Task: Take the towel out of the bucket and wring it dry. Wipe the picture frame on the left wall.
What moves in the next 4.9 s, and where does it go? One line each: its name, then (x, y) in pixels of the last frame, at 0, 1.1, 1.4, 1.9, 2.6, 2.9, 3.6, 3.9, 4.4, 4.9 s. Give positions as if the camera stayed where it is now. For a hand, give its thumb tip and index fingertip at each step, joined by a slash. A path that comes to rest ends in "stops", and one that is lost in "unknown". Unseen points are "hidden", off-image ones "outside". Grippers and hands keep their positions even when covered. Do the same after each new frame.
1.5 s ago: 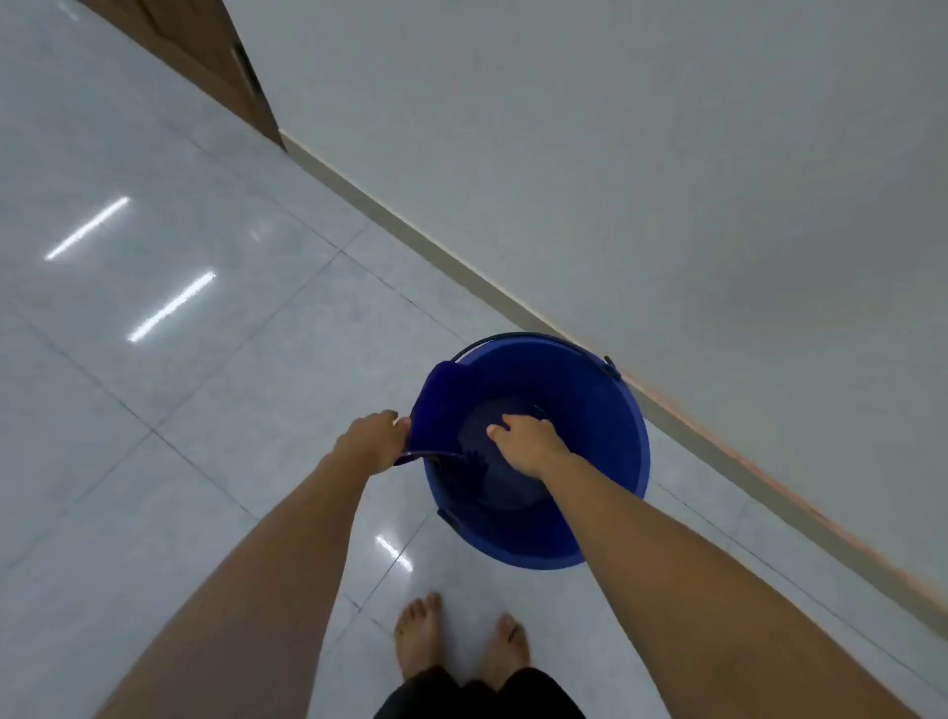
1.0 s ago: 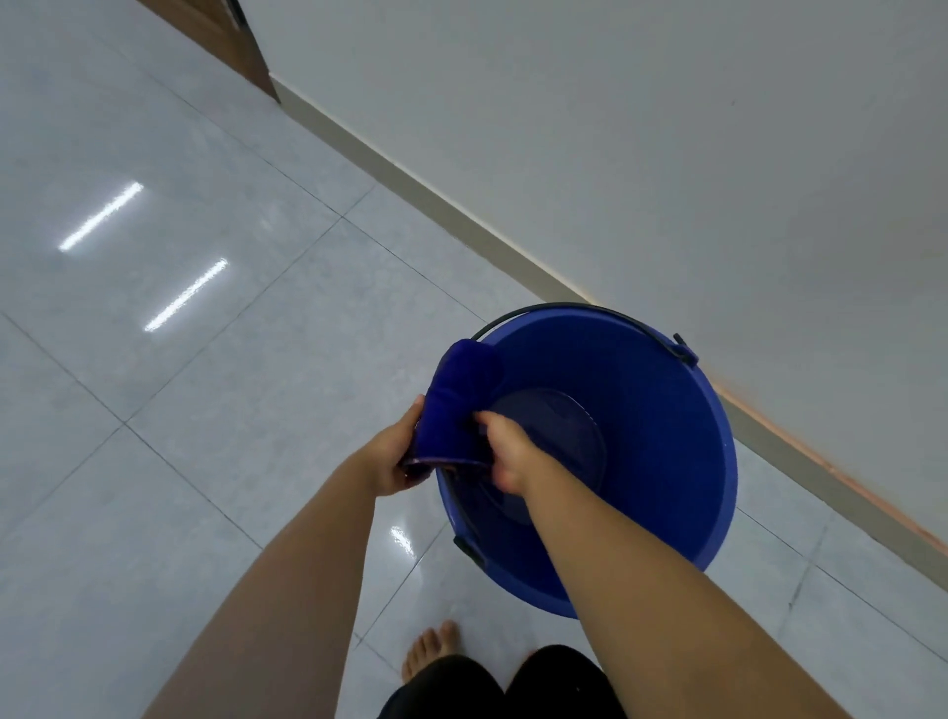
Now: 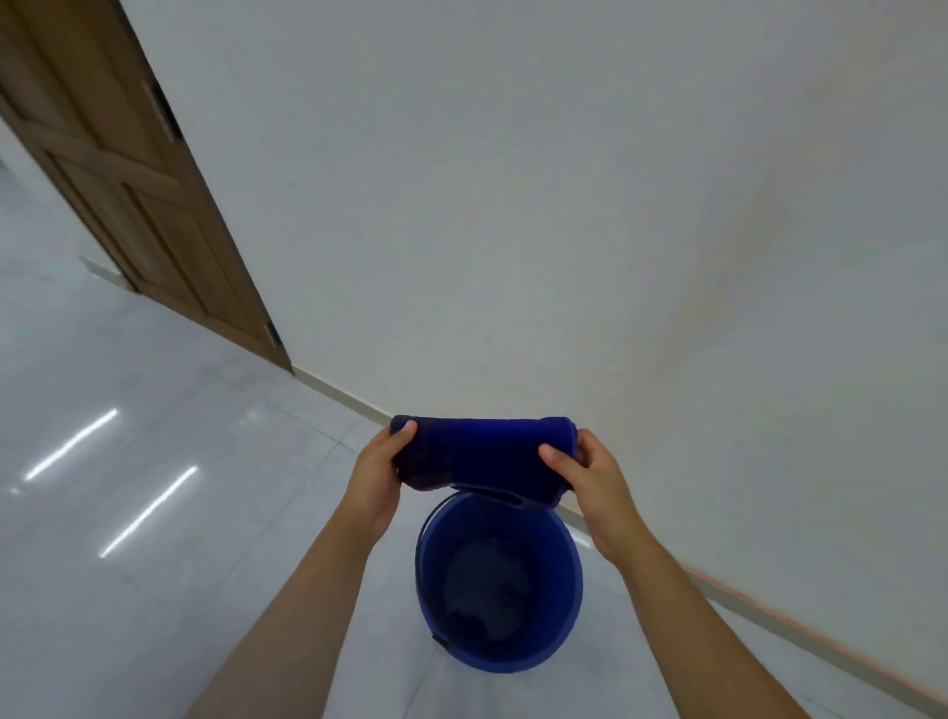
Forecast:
dark blue towel: (484, 457) (815, 469) (938, 349) outside outside outside hidden outside outside outside
left hand: (416, 430)/(430, 425) (705, 381)/(728, 389) outside outside outside unknown
right hand: (542, 449)/(543, 439) (890, 351)/(861, 326) outside outside outside outside unknown

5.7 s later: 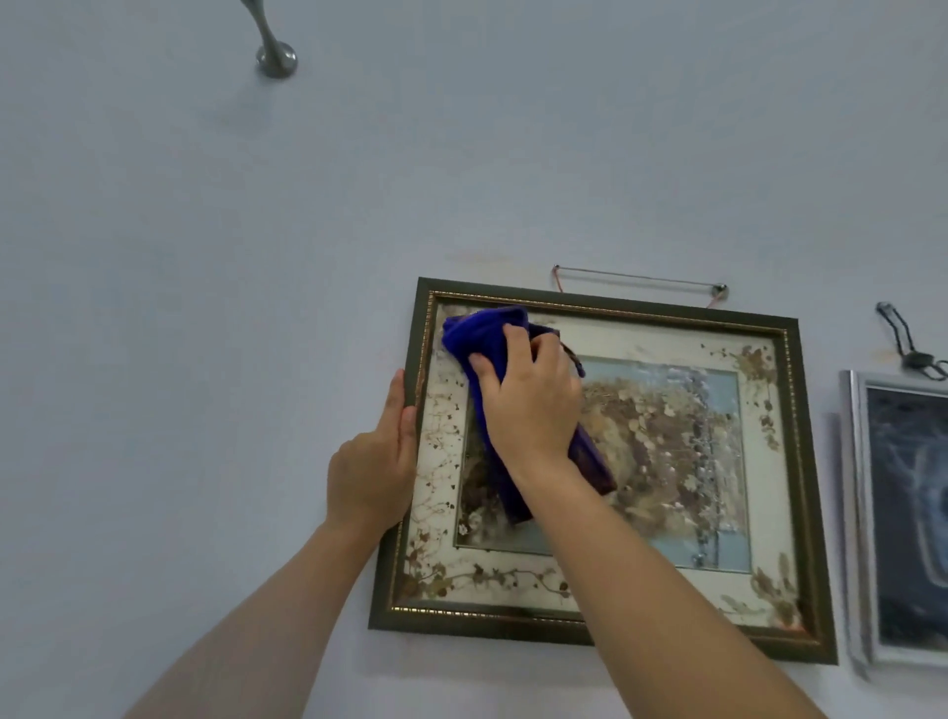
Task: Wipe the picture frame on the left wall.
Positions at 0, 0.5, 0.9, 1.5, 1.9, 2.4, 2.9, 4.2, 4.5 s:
dark blue towel: (518, 403) (562, 462) (723, 426) (730, 428) (649, 469) (742, 541) (617, 421) (475, 647) (689, 655)
right hand: (482, 353)/(510, 337) (528, 411)/(559, 389) (717, 377)/(743, 372) (719, 376)/(743, 369) (617, 418)/(647, 401) (735, 491)/(764, 481) (585, 384)/(609, 362) (437, 598)/(460, 592) (662, 587)/(675, 588)

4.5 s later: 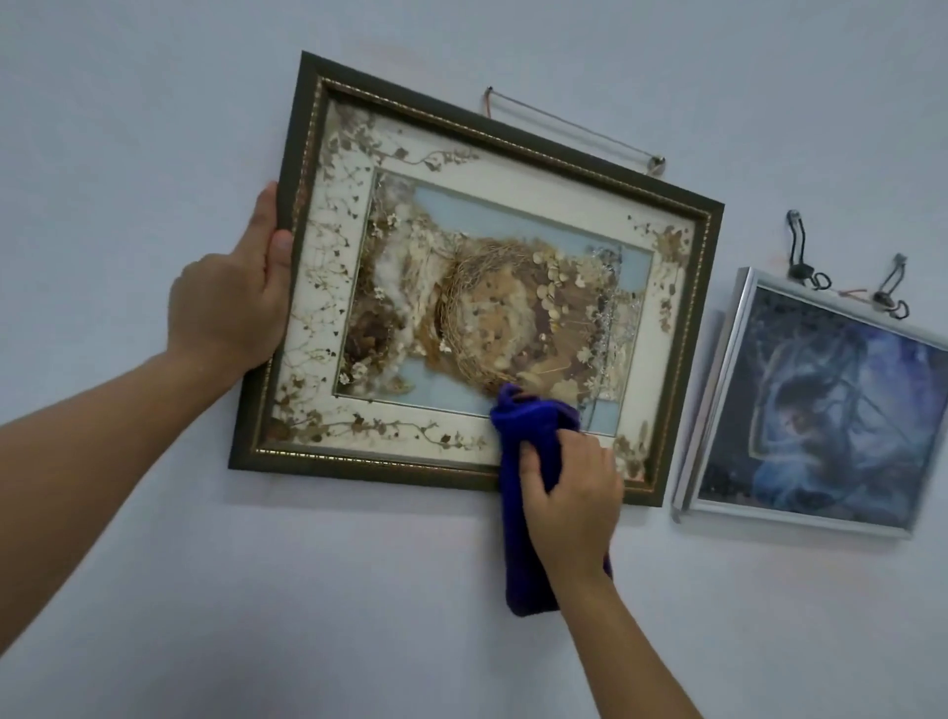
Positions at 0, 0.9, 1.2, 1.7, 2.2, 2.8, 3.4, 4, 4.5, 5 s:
dark blue towel: (545, 501) (320, 497) (320, 509) (557, 517) (365, 493) (421, 272) (382, 355) (393, 171) (594, 228) (657, 262)
right hand: (535, 446)/(546, 448) (277, 501)/(282, 471) (273, 500)/(289, 473) (543, 520)/(549, 491) (313, 547)/(295, 479) (380, 185)/(380, 196) (338, 381)/(335, 309) (329, 126)/(355, 67) (581, 176)/(604, 148) (651, 214)/(681, 191)

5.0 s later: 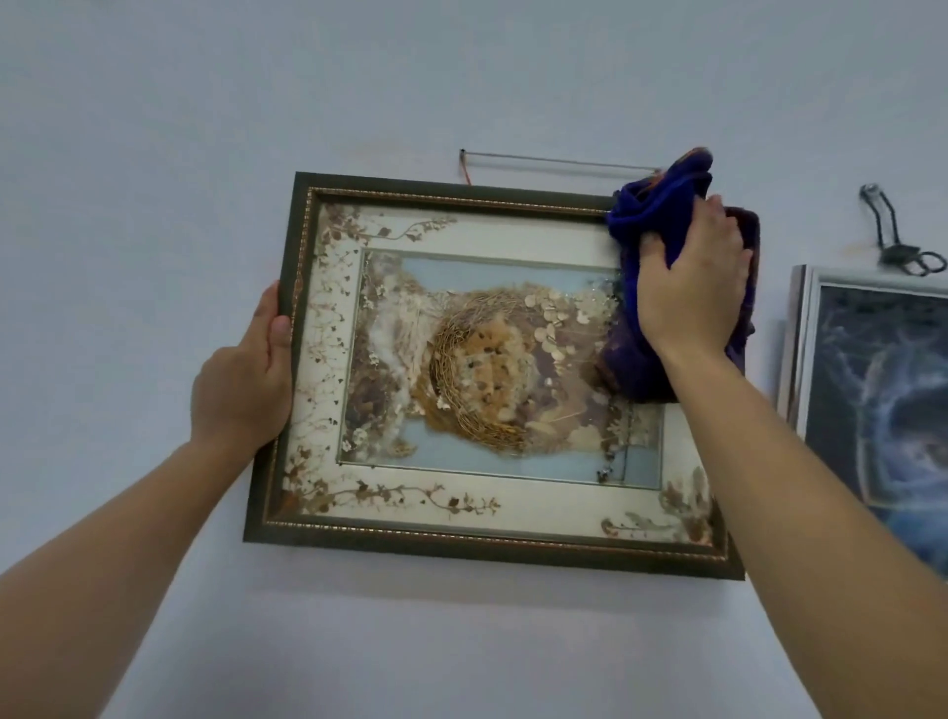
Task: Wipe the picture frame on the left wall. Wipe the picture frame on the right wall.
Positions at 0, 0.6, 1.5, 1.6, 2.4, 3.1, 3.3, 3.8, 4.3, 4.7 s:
dark blue towel: (678, 279) (671, 502) (376, 585) (388, 606) outside outside outside outside (918, 436) (929, 505)
left hand: (280, 320)/(268, 278) (279, 322)/(268, 285) (279, 323)/(276, 285) (277, 320)/(276, 285) (613, 334)/(605, 309) (813, 319)/(781, 283) (804, 323)/(779, 288) (802, 333)/(775, 286) (807, 340)/(782, 285) (810, 350)/(774, 301)
right hand: (654, 230)/(691, 197) (644, 478)/(691, 427) (332, 554)/(355, 535) (349, 565)/(363, 545) outside outside (947, 530)/outside outside (870, 387)/(905, 331) (879, 433)/(922, 409)

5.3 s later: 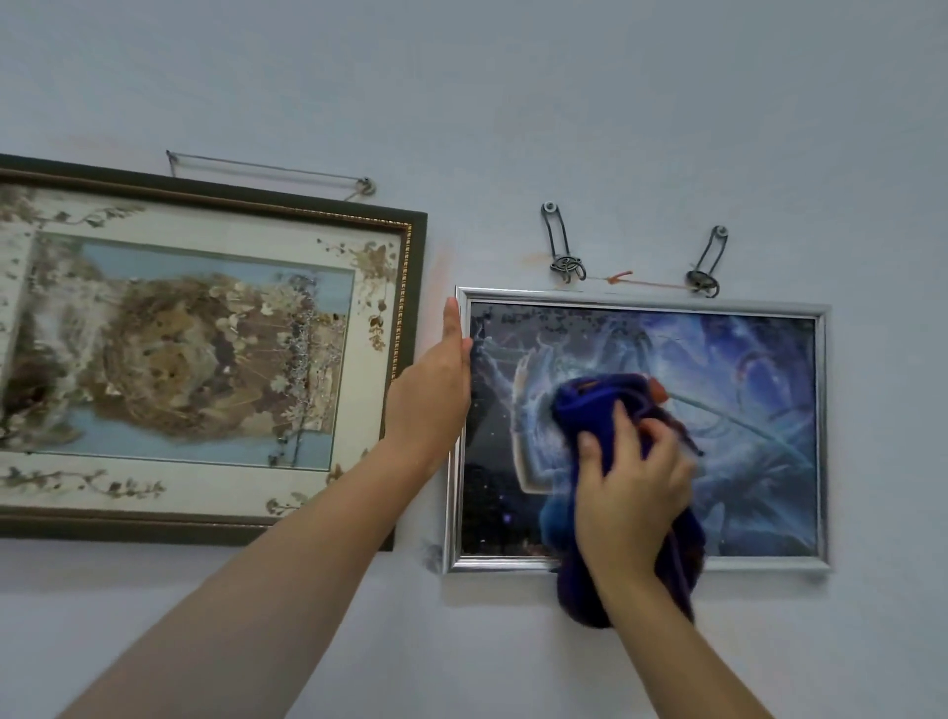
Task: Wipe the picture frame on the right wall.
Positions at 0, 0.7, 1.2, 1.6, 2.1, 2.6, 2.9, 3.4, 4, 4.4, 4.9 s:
dark blue towel: (622, 492) (675, 498) (722, 506) (743, 415) (685, 433) (721, 584) (528, 552) (614, 585) (522, 448) (523, 348) (557, 345)
left hand: (461, 342)/(443, 293) (453, 331)/(432, 289) (450, 337)/(433, 294) (449, 337)/(432, 294) (446, 335)/(429, 291) (447, 333)/(429, 290) (448, 333)/(427, 288) (448, 337)/(429, 296) (429, 332)/(423, 294) (435, 332)/(429, 298) (459, 341)/(433, 303)
right hand: (590, 439)/(621, 416) (646, 439)/(674, 419) (705, 449)/(733, 427) (727, 361)/(750, 340) (661, 374)/(683, 346) (685, 538)/(709, 513) (484, 521)/(489, 478) (556, 563)/(571, 521) (486, 413)/(466, 382) (493, 302)/(493, 267) (531, 305)/(545, 272)

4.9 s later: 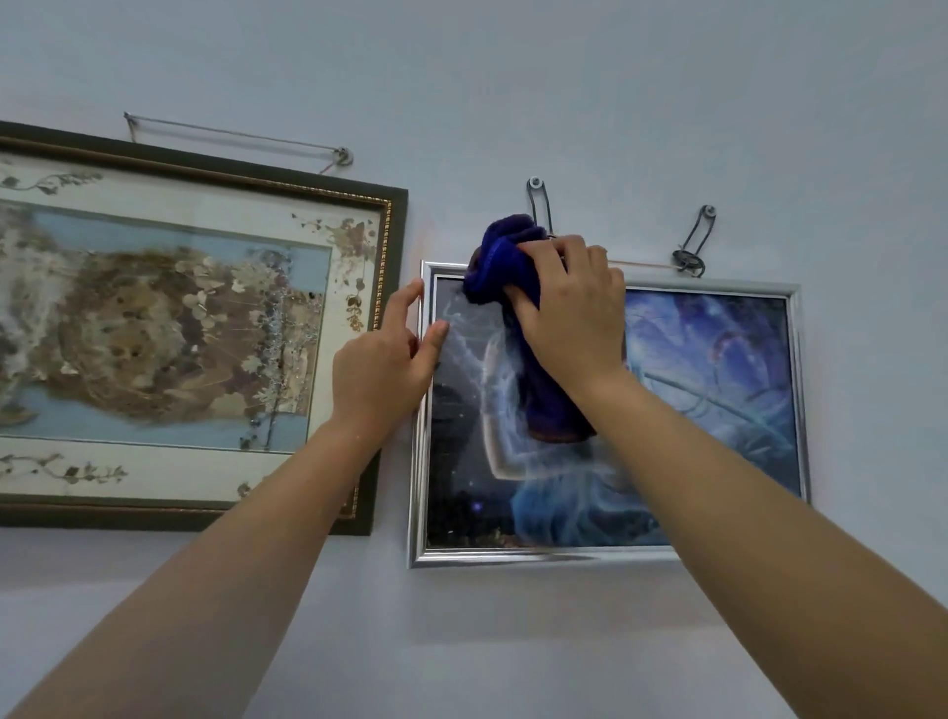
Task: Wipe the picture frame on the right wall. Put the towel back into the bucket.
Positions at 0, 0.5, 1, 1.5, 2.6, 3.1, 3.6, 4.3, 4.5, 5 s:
dark blue towel: (541, 326) (691, 345) (767, 352) (797, 566) (503, 583) (811, 610) (670, 689) outside outside outside
left hand: (440, 322)/(413, 282) (436, 320)/(416, 284) (436, 322)/(417, 288) (434, 320)/(417, 286) (436, 318)/(414, 274) (438, 321)/(412, 275) (423, 383)/(409, 334) outside outside outside
right hand: (514, 285)/(529, 251) (687, 305)/(705, 274) (777, 312)/(816, 302) (788, 511)/(813, 492) (482, 550)/(475, 508) (785, 569)/(797, 531) (654, 588)/(681, 562) (533, 705)/(518, 715) outside outside

